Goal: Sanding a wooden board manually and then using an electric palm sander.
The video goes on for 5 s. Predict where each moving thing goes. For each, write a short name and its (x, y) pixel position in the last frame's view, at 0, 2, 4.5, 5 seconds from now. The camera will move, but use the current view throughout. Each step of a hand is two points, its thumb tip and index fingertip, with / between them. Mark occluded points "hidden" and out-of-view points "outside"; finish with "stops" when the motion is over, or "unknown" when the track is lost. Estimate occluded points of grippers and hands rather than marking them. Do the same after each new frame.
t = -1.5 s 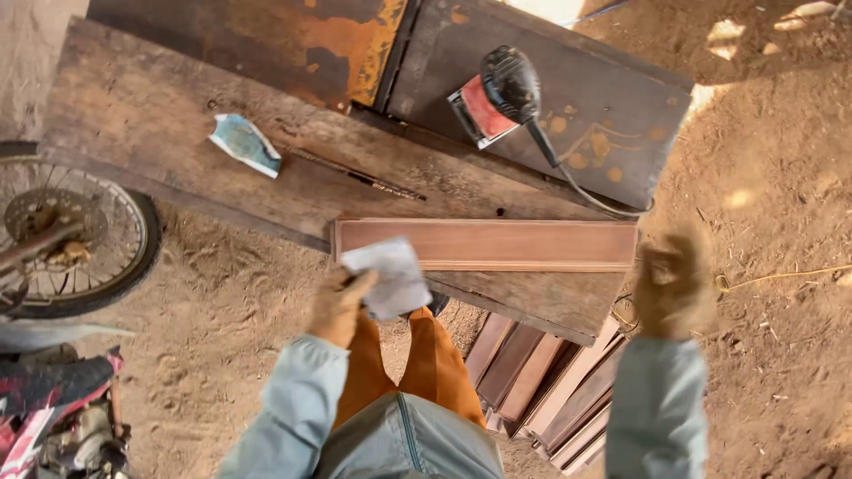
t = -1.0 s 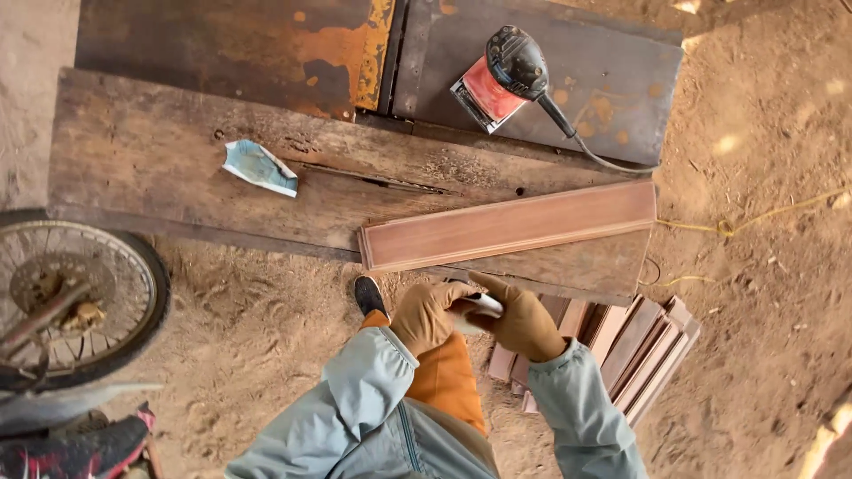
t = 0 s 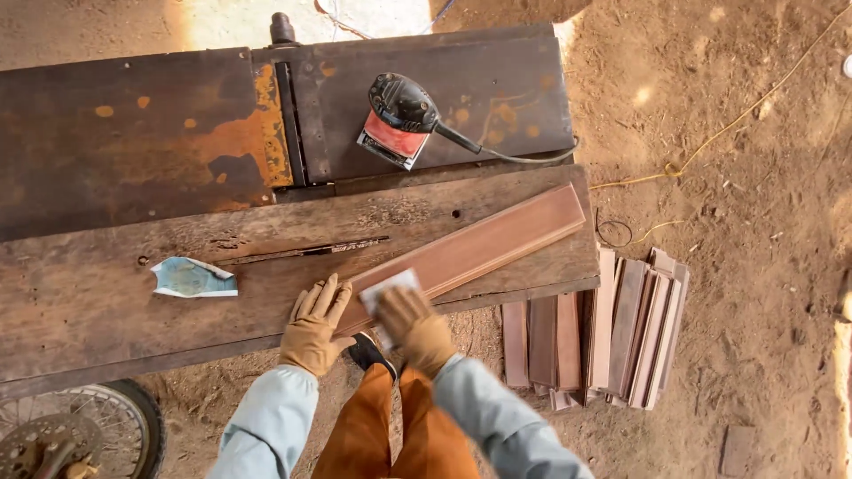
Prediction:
grey-white sandpaper sheet: (393, 301) (508, 219) (476, 228) (456, 234)
left hand: (334, 332)/(348, 281) (358, 328)/(343, 278) (354, 322)/(338, 271) (355, 320)/(338, 270)
right hand: (423, 310)/(403, 283) (499, 215)/(496, 209) (496, 241)/(485, 228) (461, 253)/(440, 222)

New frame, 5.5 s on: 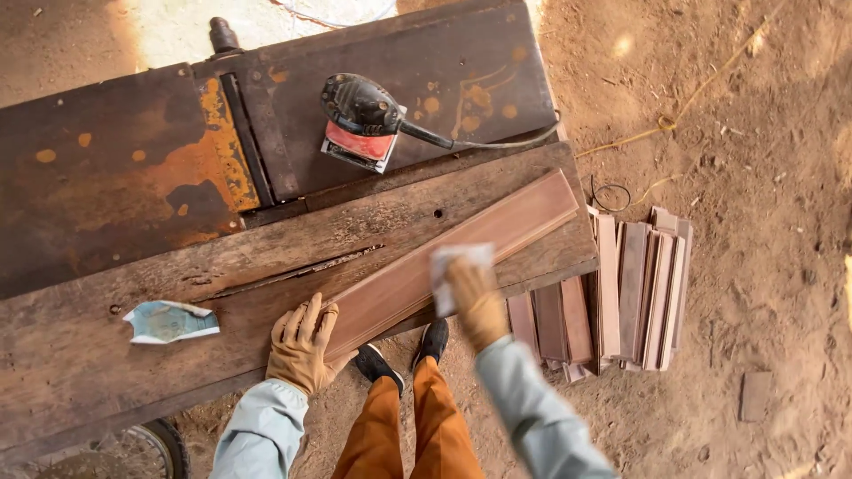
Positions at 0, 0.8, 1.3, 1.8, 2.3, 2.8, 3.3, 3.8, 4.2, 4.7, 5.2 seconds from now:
reddish wooden board: (445, 265) (446, 256) (437, 262) (438, 261) (443, 247) (431, 256) stops
grey-white sandpaper sheet: (461, 275) (398, 313) (434, 277) (394, 289) (389, 306) (370, 328) (393, 314) (416, 306) (530, 223) (531, 220) (539, 210)
left hand: (354, 357)/(331, 306) (358, 351)/(336, 303) (352, 351)/(328, 304) (352, 353)/(328, 307) (345, 341)/(323, 292) (315, 330)/(306, 292) (318, 339)/(314, 294) stops
right hand: (485, 286)/(456, 265) (416, 309)/(406, 297) (462, 275)/(449, 254) (407, 295)/(393, 268) (420, 315)/(386, 290) (380, 326)/(377, 315) (395, 312)/(396, 303) (438, 312)/(423, 296) (503, 236)/(498, 229) (512, 230)/(506, 227) (513, 218)/(513, 221)

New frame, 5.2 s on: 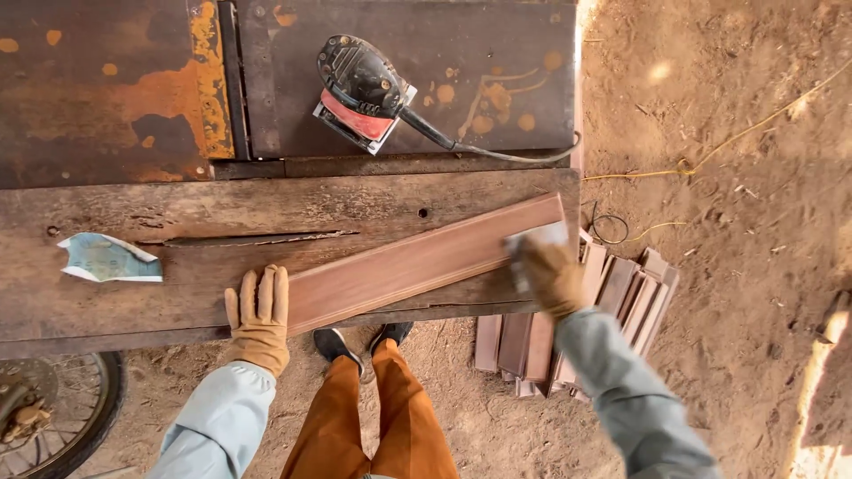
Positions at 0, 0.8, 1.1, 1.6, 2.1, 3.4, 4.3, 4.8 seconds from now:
reddish wooden board: (417, 263) (421, 264) (429, 263) (395, 272) (378, 279) (373, 267) (400, 272) (441, 266)
grey-white sandpaper sheet: (537, 250) (383, 302) (466, 280) (327, 319) (333, 314) (313, 310) (526, 236) (520, 252)
left hand: (272, 325)/(279, 271) (262, 332)/(278, 272) (250, 330)/(279, 270) (234, 330)/(237, 289) (239, 318)/(235, 290) (239, 308)/(233, 281) (251, 315)/(199, 311) (286, 327)/(257, 327)
right hand: (507, 251)/(506, 252) (395, 315)/(386, 297) (440, 286)/(440, 284) (328, 336)/(308, 325) (316, 320)/(327, 321) (325, 307)/(323, 304) (515, 250)/(506, 224) (505, 277)/(497, 245)

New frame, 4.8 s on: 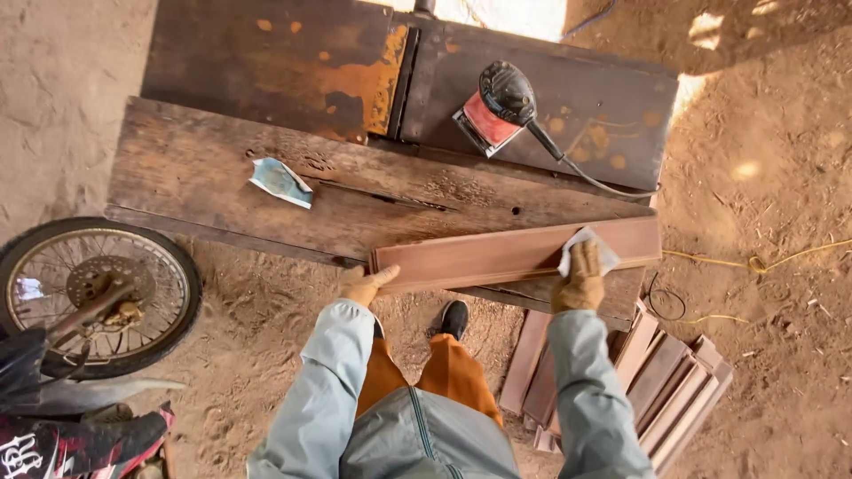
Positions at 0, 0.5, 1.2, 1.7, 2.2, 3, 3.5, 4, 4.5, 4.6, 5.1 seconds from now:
reddish wooden board: (516, 254) (450, 346) (352, 393) (371, 351) (382, 329) (377, 327) (347, 337) (335, 354) (332, 368) (338, 362) (340, 366)
grey-white sandpaper sheet: (587, 253) (438, 342) (289, 375) (400, 326) (483, 258) (310, 366) (323, 328) (341, 318) (401, 307) (365, 317) (318, 353)
left hand: (387, 269)/(362, 269) (332, 382)/(336, 369) (252, 424)/(247, 395) (257, 395)/(247, 370) (266, 389)/(251, 367) (235, 356)/(243, 322) (218, 360)/(221, 333) (214, 383)/(209, 347) (214, 395)/(205, 358) (218, 391)/(210, 355) (215, 403)/(209, 368)
right hand: (570, 273)/(568, 243) (411, 348)/(401, 333) (346, 376)/(363, 340) (415, 317)/(419, 297) (466, 277)/(472, 260) (355, 324)/(353, 322) (361, 310)/(359, 292) (334, 334)/(322, 312) (372, 331)/(370, 303) (352, 331)/(345, 308) (331, 352)/(305, 338)

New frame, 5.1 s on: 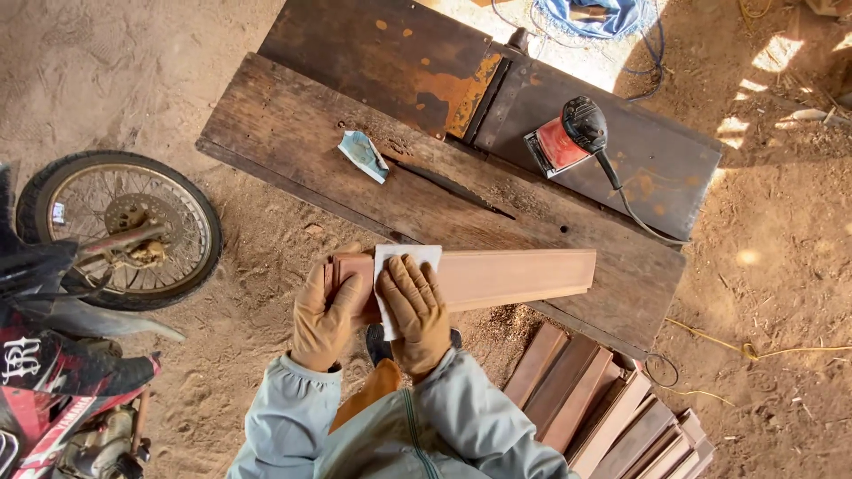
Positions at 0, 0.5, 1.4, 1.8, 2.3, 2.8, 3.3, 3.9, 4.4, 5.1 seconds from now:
reddish wooden board: (461, 278) (448, 280) (469, 261) (466, 280) (468, 289) (529, 260) (530, 235) (524, 221) (518, 233) (525, 236)
grey-white sandpaper sheet: (406, 285) (479, 286) (428, 276) (529, 272) (534, 267) (552, 272) (574, 251) (500, 233) (450, 210) (642, 258)
left hand: (352, 278)/(352, 251) (346, 283)/(336, 255) (342, 268)/(338, 245) (289, 278)/(361, 252) (357, 295)/(359, 265) (418, 240)/(415, 232) (412, 233)/(410, 218) (445, 245)/(436, 211) (441, 260)/(431, 231) (483, 245)/(476, 222)
right hand: (412, 290)/(404, 266) (516, 269)/(515, 261) (423, 297)/(427, 267) (512, 287)/(507, 275) (525, 273)/(527, 257) (538, 287)/(526, 266) (550, 261)/(550, 237) (497, 260)/(487, 234) (453, 231)/(435, 206) (642, 280)/(634, 256)

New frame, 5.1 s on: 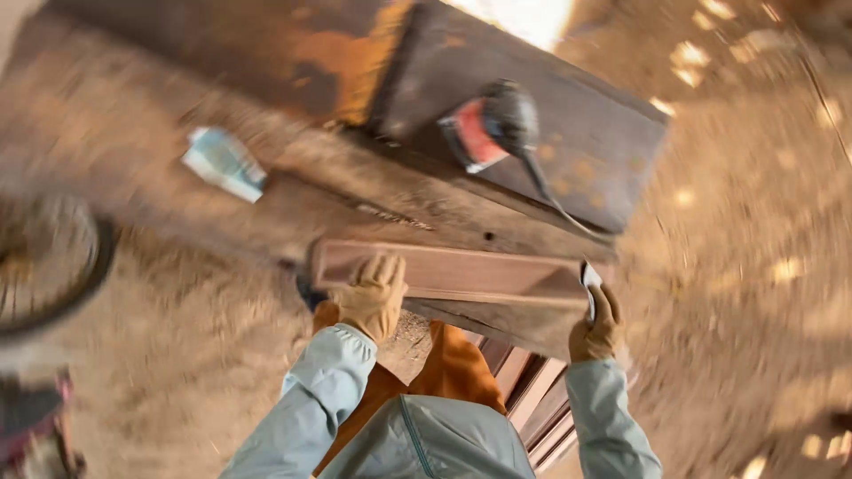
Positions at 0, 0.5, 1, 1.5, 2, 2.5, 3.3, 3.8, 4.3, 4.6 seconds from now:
reddish wooden board: (453, 273) (506, 289) (521, 287) (513, 285) (520, 286) (515, 281) (511, 278) (515, 279) stops
grey-white sandpaper sheet: (591, 287) (590, 304) (627, 295) (609, 316) (586, 309) (549, 308) (598, 308) (518, 306) (528, 308) (597, 312)
left hand: (400, 291)/(390, 260) (474, 311)/(505, 291) (483, 301)/(508, 273) (482, 296)/(507, 269) (481, 295)/(507, 270) (481, 294)/(508, 270) (477, 291)/(503, 266) (475, 294)/(500, 266) (477, 294)/(503, 267) (486, 297)/(511, 269)
right hand: (590, 314)/(583, 286) (558, 306)/(574, 290) (603, 288)/(611, 283) (600, 308)/(587, 299) (593, 311)/(575, 304) (566, 319)/(568, 326) (609, 302)/(600, 297) (509, 317)/(521, 305) (522, 308)/(517, 308) (584, 309)/(585, 309)

